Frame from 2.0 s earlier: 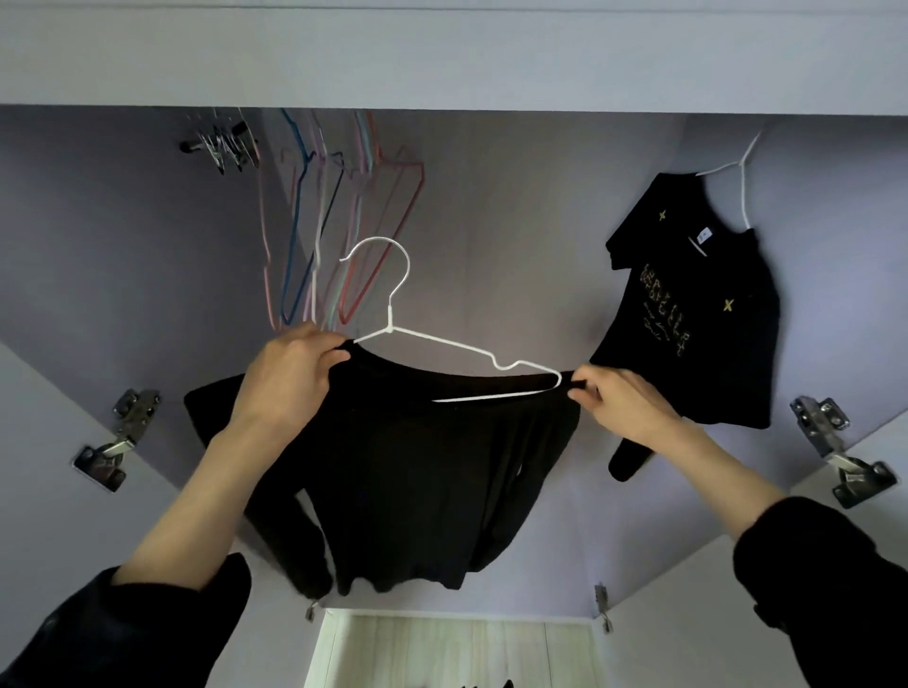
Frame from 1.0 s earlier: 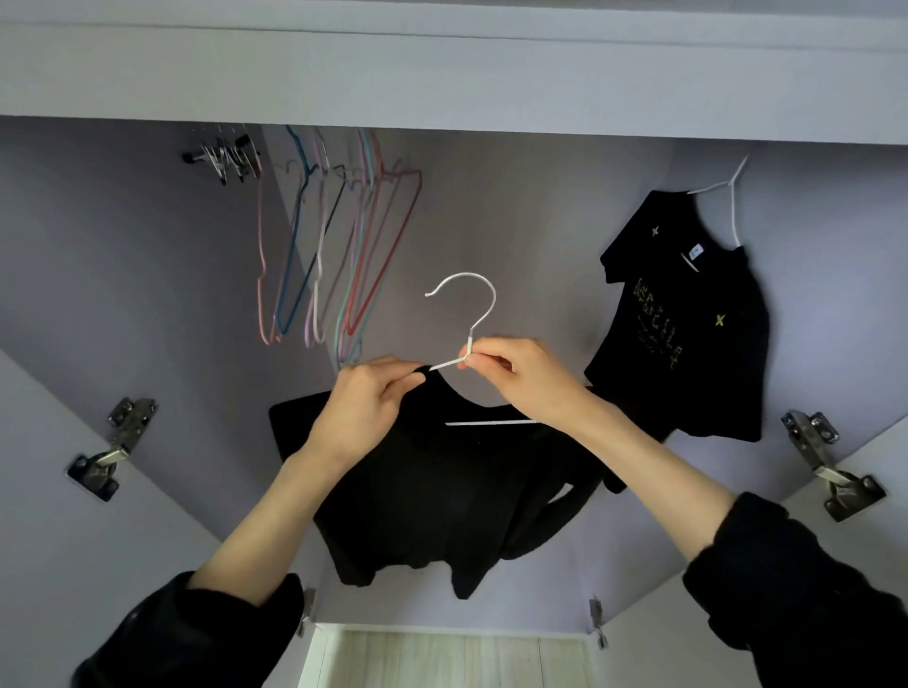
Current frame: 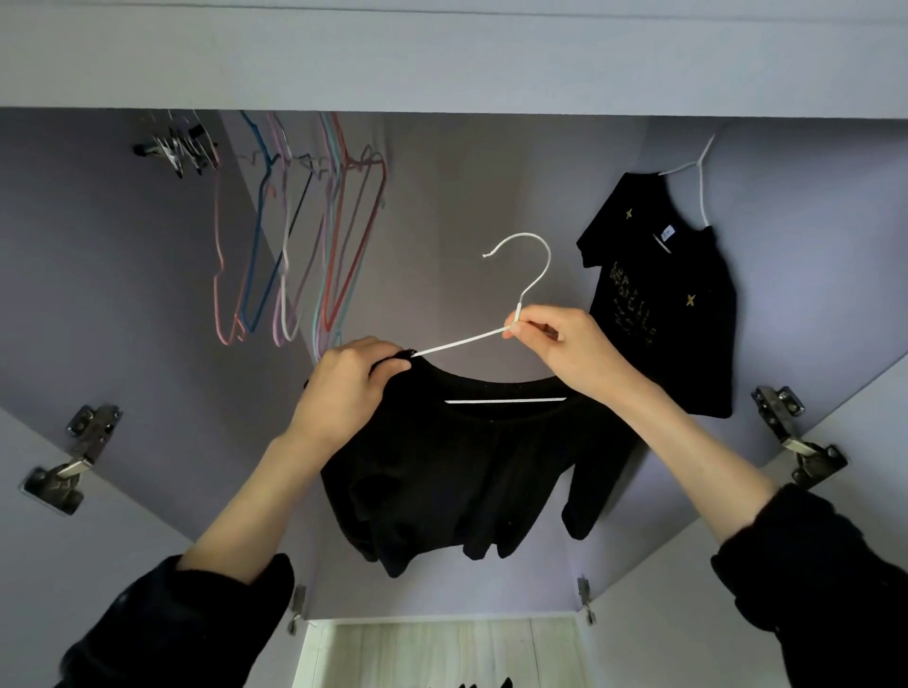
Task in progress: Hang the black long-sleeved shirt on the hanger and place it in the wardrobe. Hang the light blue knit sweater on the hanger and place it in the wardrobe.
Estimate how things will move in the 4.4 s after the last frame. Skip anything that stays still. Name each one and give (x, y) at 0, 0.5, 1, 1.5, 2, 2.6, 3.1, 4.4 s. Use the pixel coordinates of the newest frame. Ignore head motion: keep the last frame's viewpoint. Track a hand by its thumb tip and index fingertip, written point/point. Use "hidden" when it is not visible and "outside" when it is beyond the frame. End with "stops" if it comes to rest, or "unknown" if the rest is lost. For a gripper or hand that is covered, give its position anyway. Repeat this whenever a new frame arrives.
black long-sleeved shirt: (454, 475) (505, 492) (554, 472) (617, 365) (632, 323) (668, 343) (720, 363) hidden
white wire hanger: (508, 338) (538, 358) (616, 309) (662, 215) (682, 182) (734, 165) (792, 171) hidden
left hand: (401, 357)/(404, 352) (425, 362)/(429, 361) (482, 298)/(520, 258) (504, 207)/(588, 98) (510, 193)/(590, 93) (513, 208)/(589, 98) (648, 349)/(679, 298) unknown
right hand: (508, 326)/(498, 343) (548, 367)/(548, 376) (609, 358)/(587, 327) (638, 262)/(630, 233) (650, 203)/(653, 173) (724, 212)/(720, 193) (811, 342)/(791, 313) unknown

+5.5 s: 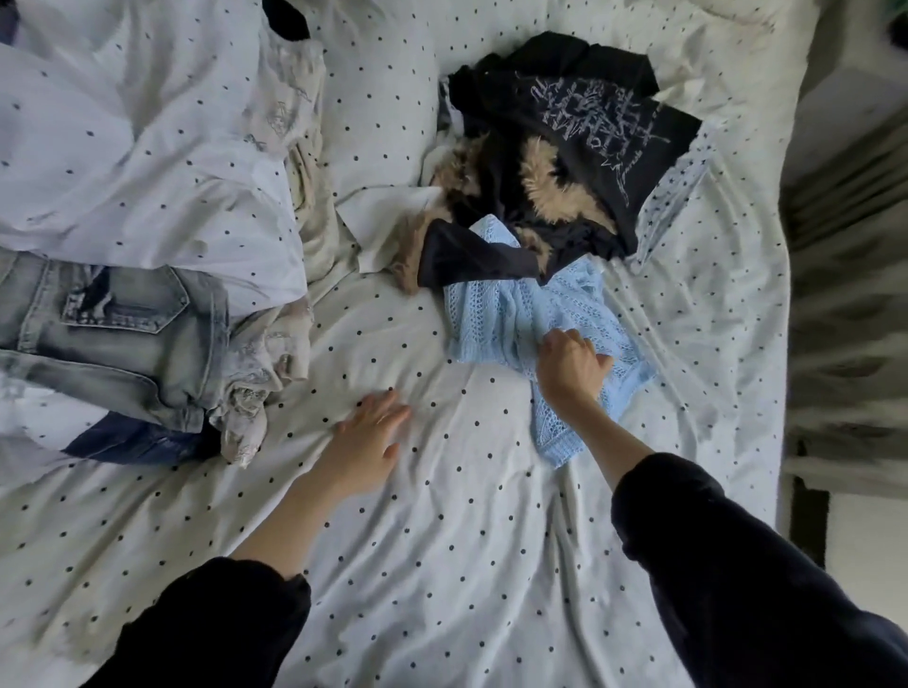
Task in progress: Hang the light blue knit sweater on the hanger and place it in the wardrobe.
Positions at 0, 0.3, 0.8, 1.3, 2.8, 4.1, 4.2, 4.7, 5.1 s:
light blue knit sweater: (546, 333) (558, 368) (584, 510) (559, 471) (585, 653) hidden hidden hidden hidden
black fur-trimmed garment: (518, 206) (518, 206) (543, 259) (550, 252) (550, 252) hidden hidden hidden hidden
left hand: (394, 437)/(408, 402) (461, 394)/(443, 379) (523, 411)/(505, 362) (498, 415)/(486, 366) (483, 486)/(488, 463) unknown
right hand: (552, 342)/(547, 348) (530, 440)/(531, 447) (582, 616)/(582, 609) (561, 512)/(565, 516) (688, 435)/(696, 452) unknown

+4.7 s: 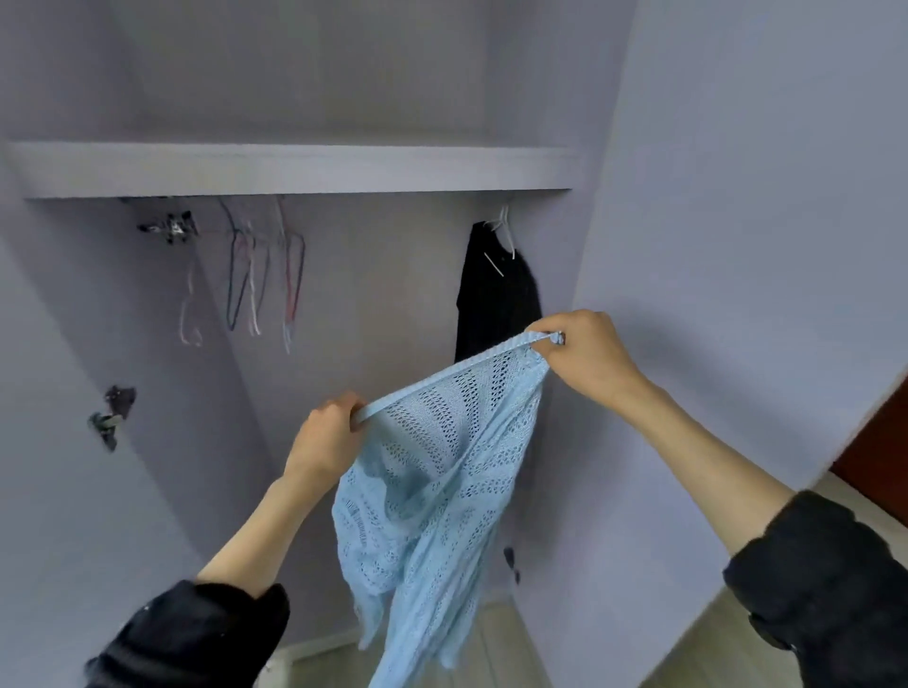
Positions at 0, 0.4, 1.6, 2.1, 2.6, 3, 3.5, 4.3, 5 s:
light blue knit sweater: (433, 489) (380, 458) (315, 413) (254, 415) (279, 435) (311, 427) (317, 433) (322, 460) (323, 414)
coral red hanger: (292, 270) (292, 270) (292, 270) (291, 259) (333, 248) (364, 249) (388, 290) (398, 379) (368, 360)
left hand: (355, 418)/(355, 425) (254, 399)/(260, 402) (234, 354)/(243, 350) (225, 339)/(232, 341) (241, 349)/(245, 349) (264, 354)/(265, 356) (282, 363)/(288, 365) (303, 377)/(303, 381) (334, 346)/(331, 354)
right hand: (540, 342)/(521, 340) (473, 333)/(459, 335) (373, 346)/(369, 355) (285, 284)/(286, 283) (347, 267)/(336, 265) (375, 264)/(362, 257) (399, 312)/(413, 333) (388, 357)/(391, 374) (362, 318)/(364, 337)

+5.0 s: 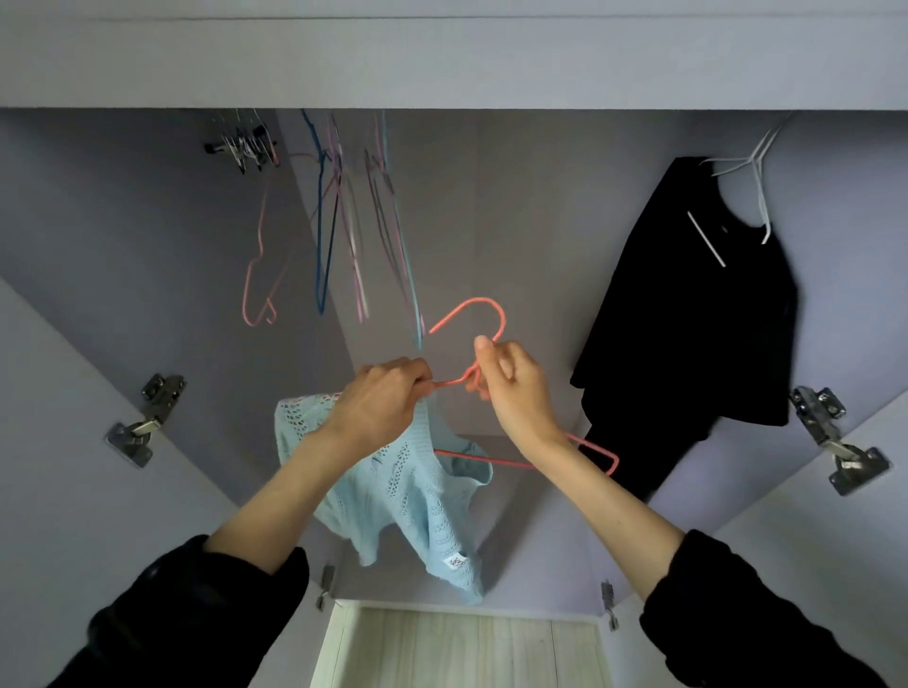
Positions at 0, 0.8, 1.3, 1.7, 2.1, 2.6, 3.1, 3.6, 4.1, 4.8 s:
light blue knit sweater: (397, 482) (353, 473) (386, 485) (445, 461) (445, 474) (451, 463) (461, 450) (484, 467) (584, 486) (649, 329)
coral red hanger: (475, 411) (382, 346) (397, 376) (422, 341) (431, 328) (471, 316) (453, 309) (504, 346) (615, 332) (712, 196)
left hand: (427, 374)/(423, 380) (292, 332)/(302, 340) (337, 360)/(344, 360) (370, 331)/(378, 337) (376, 322)/(379, 323) (346, 328)/(356, 326) (345, 321)/(363, 327) (403, 354)/(413, 352) (449, 331)/(478, 300) (500, 195)/(567, 61)
right hand: (476, 339)/(476, 370) (487, 465)/(487, 454) (526, 385)/(530, 385) (485, 356)/(484, 355) (512, 324)/(508, 328) (547, 319)/(542, 321) (596, 324)/(592, 323) (548, 356)/(546, 368) (644, 351)/(640, 354) (705, 219)/(702, 190)

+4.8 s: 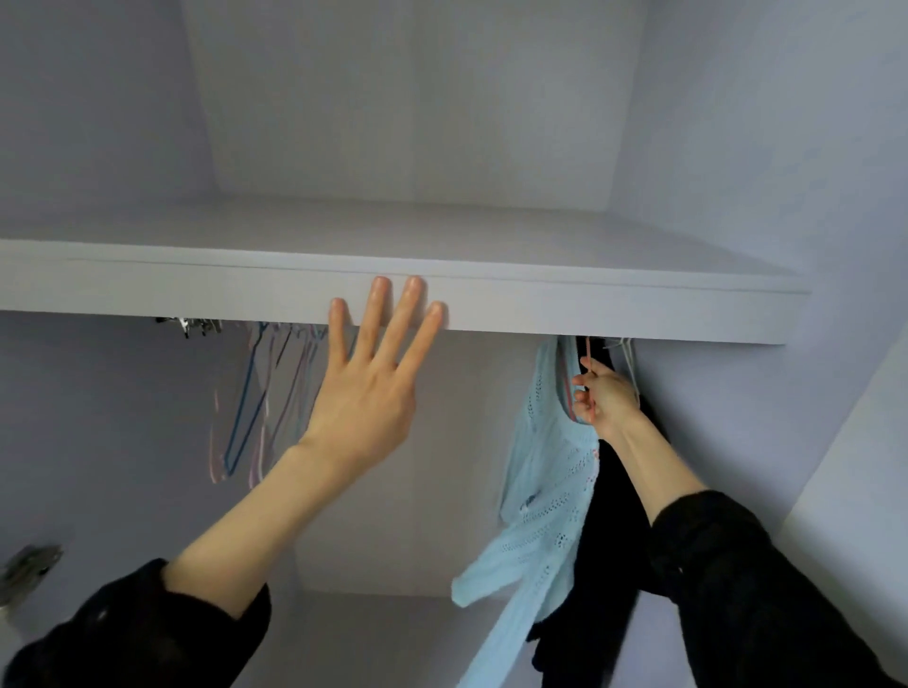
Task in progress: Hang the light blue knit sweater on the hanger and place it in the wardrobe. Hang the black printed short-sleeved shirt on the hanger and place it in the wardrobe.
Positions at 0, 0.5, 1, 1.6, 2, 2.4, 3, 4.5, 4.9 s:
light blue knit sweater: (550, 489) (581, 499) (562, 515) stops
coral red hanger: (582, 376) (611, 373) (628, 383) hidden hidden hidden hidden hidden hidden
left hand: (389, 380)/(425, 296) (379, 385)/(425, 297) (302, 483)/(315, 416) unknown
right hand: (585, 391)/(583, 366) (621, 401)/(619, 389) (507, 457)/(516, 430) unknown

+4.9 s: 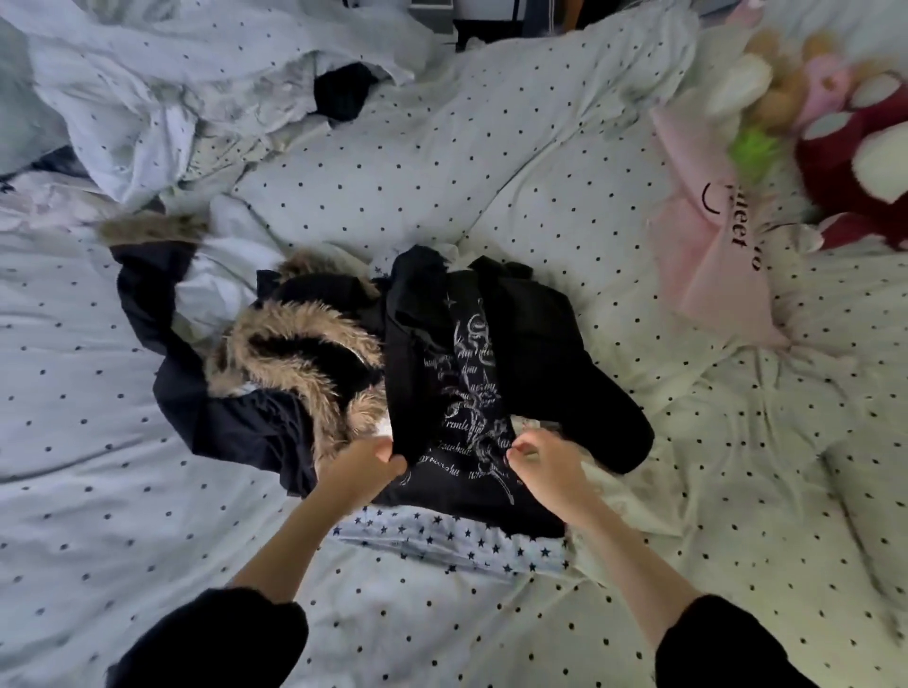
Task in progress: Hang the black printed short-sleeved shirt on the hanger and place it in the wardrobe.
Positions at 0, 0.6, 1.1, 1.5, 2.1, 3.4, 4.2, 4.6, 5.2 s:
black printed short-sleeved shirt: (454, 418) (455, 476) (450, 487) (442, 486) outside hidden outside outside outside
left hand: (400, 459)/(385, 470) (407, 414)/(401, 378) (417, 409)/(403, 401) (350, 419)/(346, 412) outside unknown
right hand: (509, 447)/(509, 462) (503, 391)/(499, 378) (446, 335)/(446, 299) (458, 315)/(435, 295) outside unknown

